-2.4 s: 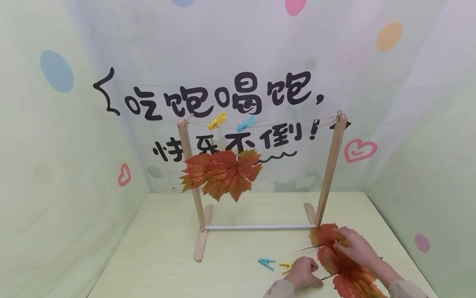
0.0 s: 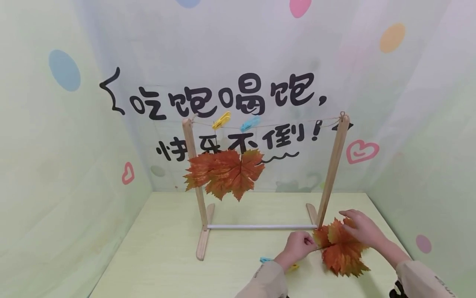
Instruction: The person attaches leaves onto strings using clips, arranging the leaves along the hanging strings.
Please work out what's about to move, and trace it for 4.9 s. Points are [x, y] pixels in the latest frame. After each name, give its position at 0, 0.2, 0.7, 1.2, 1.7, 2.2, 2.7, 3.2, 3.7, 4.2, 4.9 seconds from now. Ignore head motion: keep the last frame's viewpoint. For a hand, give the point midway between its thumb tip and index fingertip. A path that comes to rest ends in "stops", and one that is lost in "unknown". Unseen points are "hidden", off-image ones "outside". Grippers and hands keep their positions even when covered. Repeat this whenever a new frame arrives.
red-orange maple leaf: [342, 251] [342, 250] [333, 254] [329, 249] [314, 251] [285, 251] [260, 239] [245, 236] [244, 233] [245, 231] [249, 229]
yellow clothespin: [293, 267] [293, 267] [293, 267] [293, 267] [293, 267] [293, 267] [293, 267] [293, 267] [287, 265] [287, 267] [293, 250]
left hand: [306, 245] [305, 243] [304, 234] [303, 226] [300, 218] [279, 216] [256, 210] [245, 210] [241, 207] [241, 207] [245, 201]
right hand: [331, 219] [330, 217] [329, 212] [324, 209] [319, 210] [307, 216] [289, 230] [276, 249] [273, 265] [273, 270] [278, 249]

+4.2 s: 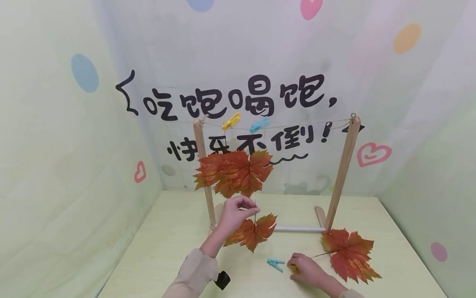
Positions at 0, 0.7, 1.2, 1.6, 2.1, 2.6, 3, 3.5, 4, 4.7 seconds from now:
red-orange maple leaf: [253, 231] [256, 229] [260, 225] [265, 218] [275, 209] [286, 205] [285, 201] [284, 193] [283, 181] [289, 175]
yellow clothespin: [294, 268] [300, 250] [305, 219] [306, 198] [306, 177] [307, 168] [308, 159] [306, 146] [305, 133] [298, 122]
left hand: [249, 207] [253, 201] [256, 198] [263, 190] [271, 174] [277, 167] [278, 164] [279, 155] [280, 144] [279, 135]
right hand: [280, 271] [285, 251] [291, 220] [295, 200] [296, 179] [299, 170] [300, 161] [300, 146] [300, 132] [295, 119]

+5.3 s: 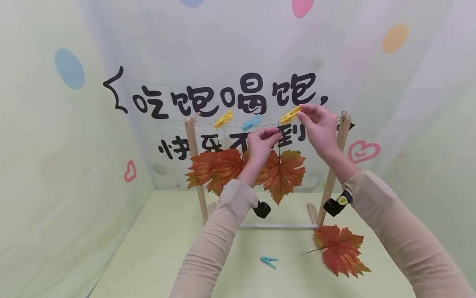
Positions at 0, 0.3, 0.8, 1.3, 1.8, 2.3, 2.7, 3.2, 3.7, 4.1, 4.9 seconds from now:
left hand: [272, 132] [272, 132] [272, 132] [272, 131] [272, 132] [272, 132] [272, 134] [269, 136] [274, 145] [281, 156] [289, 180]
right hand: [289, 111] [288, 111] [286, 112] [285, 112] [286, 112] [288, 113] [291, 114] [299, 116] [306, 126] [312, 140] [317, 175]

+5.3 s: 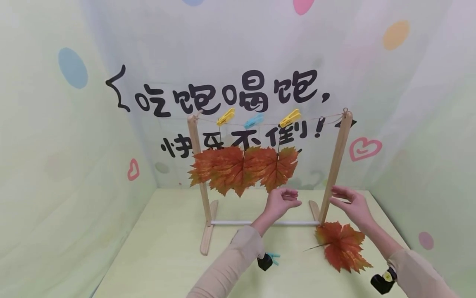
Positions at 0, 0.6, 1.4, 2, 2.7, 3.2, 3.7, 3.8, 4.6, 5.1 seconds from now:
red-orange maple leaf: [342, 245] [342, 245] [342, 245] [340, 244] [340, 252] [327, 248] [311, 234] [308, 232] [267, 218] [251, 217]
left hand: [292, 197] [293, 220] [299, 243] [307, 249] [305, 242] [303, 224] [296, 211] [294, 209] [255, 201] [239, 202]
right hand: [321, 192] [322, 213] [326, 226] [326, 228] [327, 227] [325, 223] [320, 217] [318, 215] [291, 219] [270, 240]

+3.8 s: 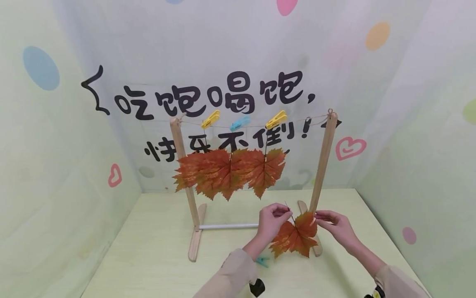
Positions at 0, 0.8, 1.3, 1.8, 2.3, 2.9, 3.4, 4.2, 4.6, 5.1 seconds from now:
red-orange maple leaf: [296, 236] [253, 225] [236, 224] [233, 226] [230, 231] [232, 233] [239, 231] [250, 222] [264, 219] [278, 211]
blue clothespin: [263, 262] [263, 262] [263, 262] [262, 260] [263, 261] [272, 255] [285, 236] [301, 205] [304, 191] [309, 174]
left hand: [282, 211] [243, 205] [227, 206] [223, 209] [221, 212] [223, 212] [229, 209] [243, 198] [256, 194] [269, 182]
right hand: [307, 216] [280, 221] [260, 243] [254, 258] [257, 262] [268, 254] [280, 236] [298, 204] [301, 190] [305, 173]

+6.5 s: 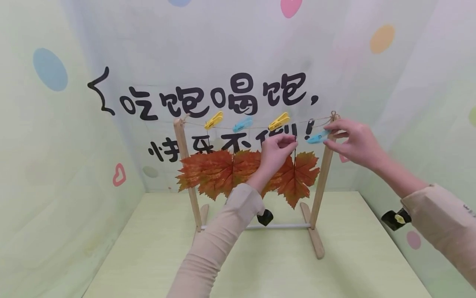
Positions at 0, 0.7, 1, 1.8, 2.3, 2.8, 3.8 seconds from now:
red-orange maple leaf: [295, 175] [298, 169] [299, 169] [301, 166] [302, 165] [302, 166] hidden
blue clothespin: [318, 138] [316, 129] [317, 122] [316, 116] [315, 117] [313, 118] hidden
left hand: [288, 140] [291, 133] [293, 133] stops
right hand: [316, 137] [315, 128] [314, 121] [314, 113] [312, 113] [310, 114] unknown

